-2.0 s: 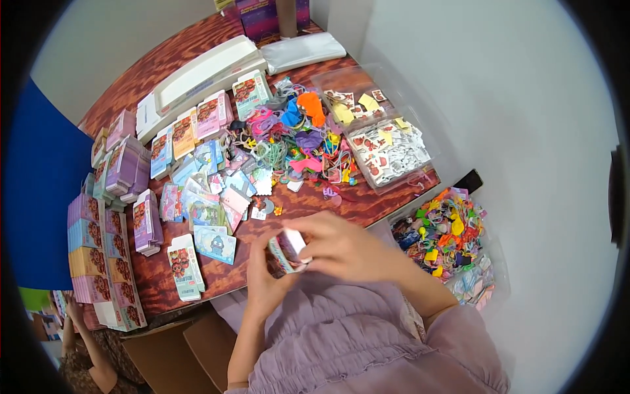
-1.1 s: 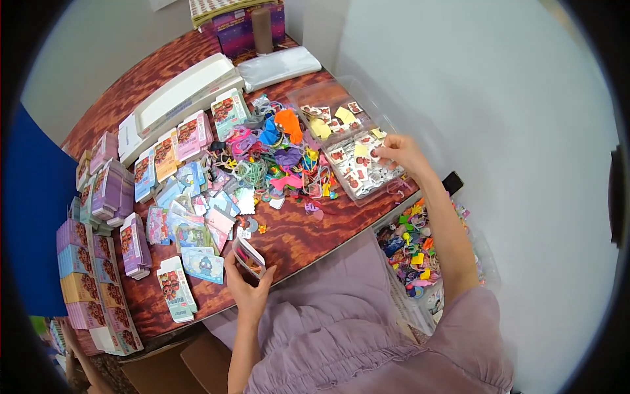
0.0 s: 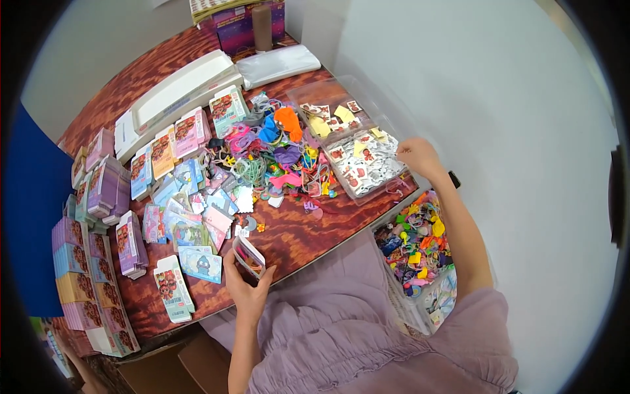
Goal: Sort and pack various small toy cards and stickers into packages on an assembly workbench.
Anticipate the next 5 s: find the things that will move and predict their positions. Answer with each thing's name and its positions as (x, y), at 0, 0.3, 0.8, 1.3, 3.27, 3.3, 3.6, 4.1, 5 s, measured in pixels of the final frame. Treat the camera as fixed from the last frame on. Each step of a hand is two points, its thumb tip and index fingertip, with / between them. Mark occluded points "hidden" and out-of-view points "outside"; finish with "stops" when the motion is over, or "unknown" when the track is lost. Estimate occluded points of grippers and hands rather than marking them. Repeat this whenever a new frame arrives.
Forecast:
mint green cartoon box: (249, 258) (249, 258) (251, 257) (251, 256) (267, 264) (266, 264) (262, 263) (250, 264) (274, 281)
small white cartoon sticker: hidden hidden (386, 152) (387, 153) (265, 255) (264, 255) (260, 254) hidden hidden
left hand: (272, 268)/(237, 247) (269, 268)/(236, 246) (272, 267)/(240, 247) (273, 266)/(240, 246) (278, 274)/(245, 254) (279, 274)/(245, 254) (276, 272)/(239, 255) (271, 270)/(231, 257) (266, 285)/(250, 264)
right hand: (399, 159)/(401, 156) (388, 154)/(393, 154) (384, 152)/(390, 153) (385, 144)/(391, 149) (270, 260)/(252, 247) (269, 260)/(250, 246) (268, 264)/(252, 246) (263, 277)/(259, 266) (278, 259)/(270, 251)

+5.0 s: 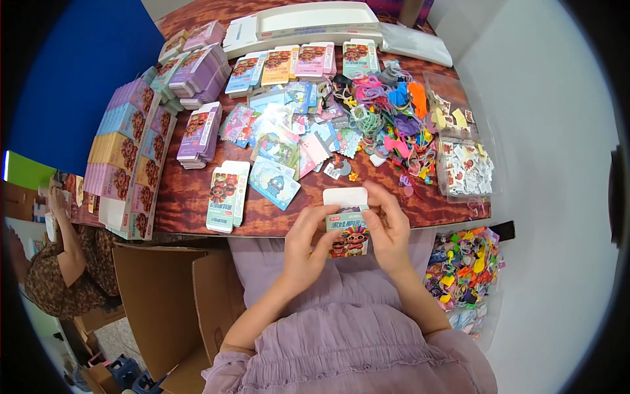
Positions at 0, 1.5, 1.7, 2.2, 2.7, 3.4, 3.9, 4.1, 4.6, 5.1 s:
mint green cartoon box: (346, 231) (344, 252) (341, 257) (339, 259) (338, 250) (253, 205) (182, 193) (179, 200) stops
mint green cartoon box: (224, 197) (224, 197) (224, 197) (224, 197) (224, 197) (224, 197) (224, 197) (226, 198) (285, 234) (310, 240)
left hand: (334, 232)/(332, 205) (337, 243)/(338, 217) (336, 239)/(340, 220) (325, 239)/(330, 227) (333, 244)/(329, 221) (266, 220)/(232, 184) (192, 198)/(166, 175) (209, 196)/(180, 176) (313, 254)/(312, 221) (300, 236)/(308, 222)
right hand: (363, 212)/(360, 201) (362, 231)/(358, 228) (356, 237)/(353, 234) (349, 249)/(345, 232) (351, 242)/(341, 233) (267, 215)/(258, 193) (236, 206)/(231, 175) (243, 201)/(236, 174) (307, 219)/(308, 206) (322, 224)/(314, 217)

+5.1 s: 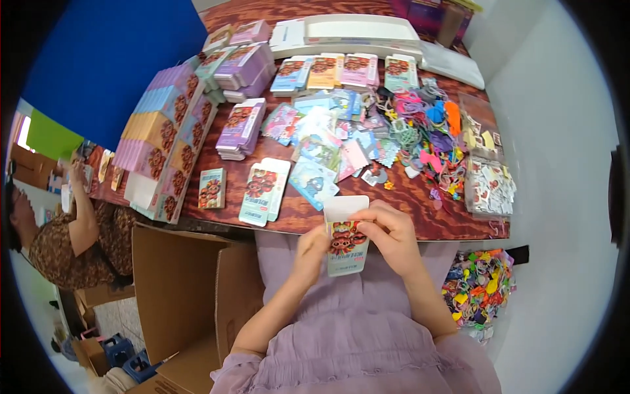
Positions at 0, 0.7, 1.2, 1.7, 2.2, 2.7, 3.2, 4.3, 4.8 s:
mint green cartoon box: (346, 241) (359, 242) (360, 248) (353, 250) (325, 223) (294, 212) (334, 223) (329, 206) (327, 207)
blue cartoon card packet: (313, 183) (313, 183) (313, 183) (313, 183) (313, 183) (338, 176) (358, 227) hidden hidden
tangled bunch of pastel elastic bands: (406, 135) (406, 135) (406, 135) (406, 135) (406, 135) (406, 135) (406, 135) (411, 135) (430, 157)
left hand: (334, 237)/(342, 225) (344, 247)/(338, 217) (348, 249)/(343, 210) (343, 250)/(349, 219) (345, 246)/(318, 196) (302, 231)/(277, 194) (322, 240)/(330, 202) (332, 227)/(315, 189) (330, 228)/(313, 192)
right hand: (359, 227)/(352, 220) (370, 226)/(366, 210) (369, 221)/(370, 219) (374, 242)/(367, 232) (343, 215)/(339, 210) (349, 184)/(356, 174) (362, 225)/(368, 219) (418, 133)/(420, 138) (450, 125)/(448, 127)

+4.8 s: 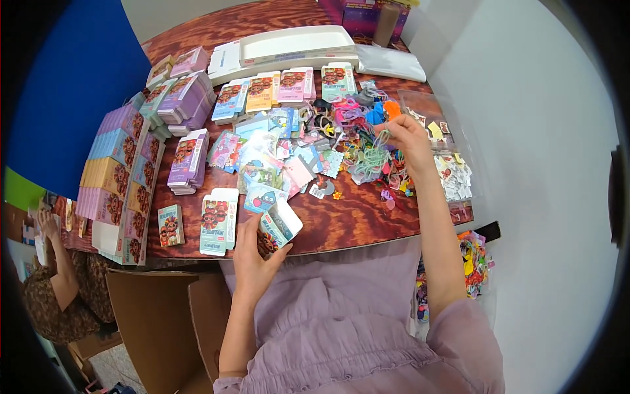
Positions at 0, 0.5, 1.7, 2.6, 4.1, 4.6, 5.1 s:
mint green cartoon box: (277, 228) (277, 231) (284, 226) (255, 231) stops
tangled bunch of pastel elastic bands: (371, 160) (373, 174) (389, 166) (351, 100) (350, 170) stops
left hand: (285, 247)/(261, 215) (286, 249)/(262, 217) (291, 248)/(267, 213) (220, 103)/(224, 98) (261, 172)/(247, 173) (256, 171)/(252, 170) (337, 152)/(335, 149)
right hand: (388, 123)/(387, 125) (384, 166)/(386, 160) (393, 147)/(386, 144) (368, 70)/(351, 67) (418, 107)/(415, 111) (389, 124)/(376, 121) (372, 172)/(366, 173)

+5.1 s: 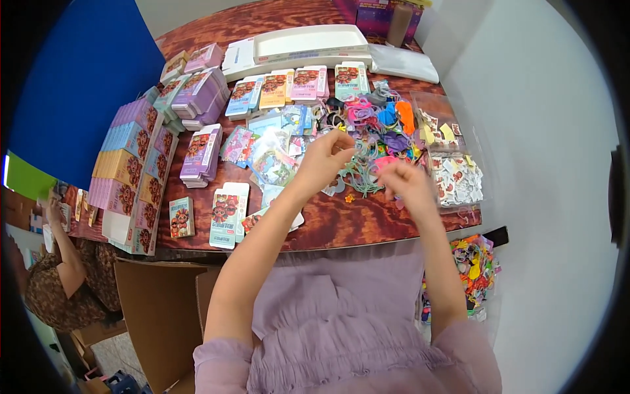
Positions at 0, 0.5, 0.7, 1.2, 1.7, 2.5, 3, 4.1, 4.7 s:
mint green cartoon box: (258, 222) (283, 218) (282, 219) (288, 223) (308, 236) (314, 234) (314, 233) (308, 214) (301, 213)
pale green elastic band: hidden hidden hidden hidden (373, 186) (326, 228) (318, 224) hidden hidden
left hand: (352, 150)/(350, 148) (281, 244)/(271, 205) (277, 243)/(269, 207) (294, 247)/(271, 206) (314, 257)/(301, 215) (315, 252)/(303, 214) (322, 249)/(301, 218) (308, 229)/(282, 200) (305, 228)/(276, 199)
right hand: (385, 171)/(380, 172) (350, 203)/(355, 195) (358, 203)/(359, 194) (374, 198)/(373, 194) (376, 209)/(376, 205) (329, 223)/(323, 215) (328, 219)/(326, 208) (438, 190)/(446, 189) (471, 178)/(470, 171)

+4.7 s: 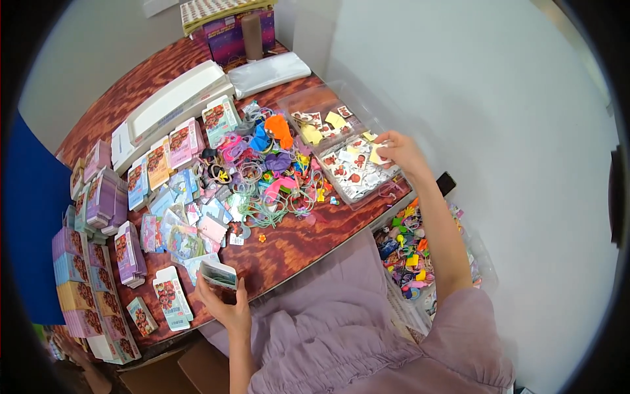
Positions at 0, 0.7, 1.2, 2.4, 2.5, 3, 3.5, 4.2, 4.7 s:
mint green cartoon box: (219, 277) (217, 278) (216, 278) (218, 277) (219, 276) (218, 276) (234, 279) (250, 276) (247, 283)
small white cartoon sticker: hidden hidden hidden hidden hidden hidden (365, 158) (258, 260) (266, 252)
left hand: (238, 281)/(198, 270) (235, 283)/(198, 273) (238, 282)/(198, 271) (239, 282)/(199, 271) (239, 282)/(200, 271) (239, 282)/(199, 271) (248, 290)/(212, 272) (266, 292)/(227, 270) (259, 300)/(220, 278)
right hand: (378, 151)/(374, 144) (388, 151)/(373, 136) (389, 148)/(385, 148) (377, 176)/(379, 169) (376, 175)/(379, 167) (366, 163)/(361, 149) (363, 165)/(367, 157) (257, 260)/(257, 253) (263, 249)/(259, 250)

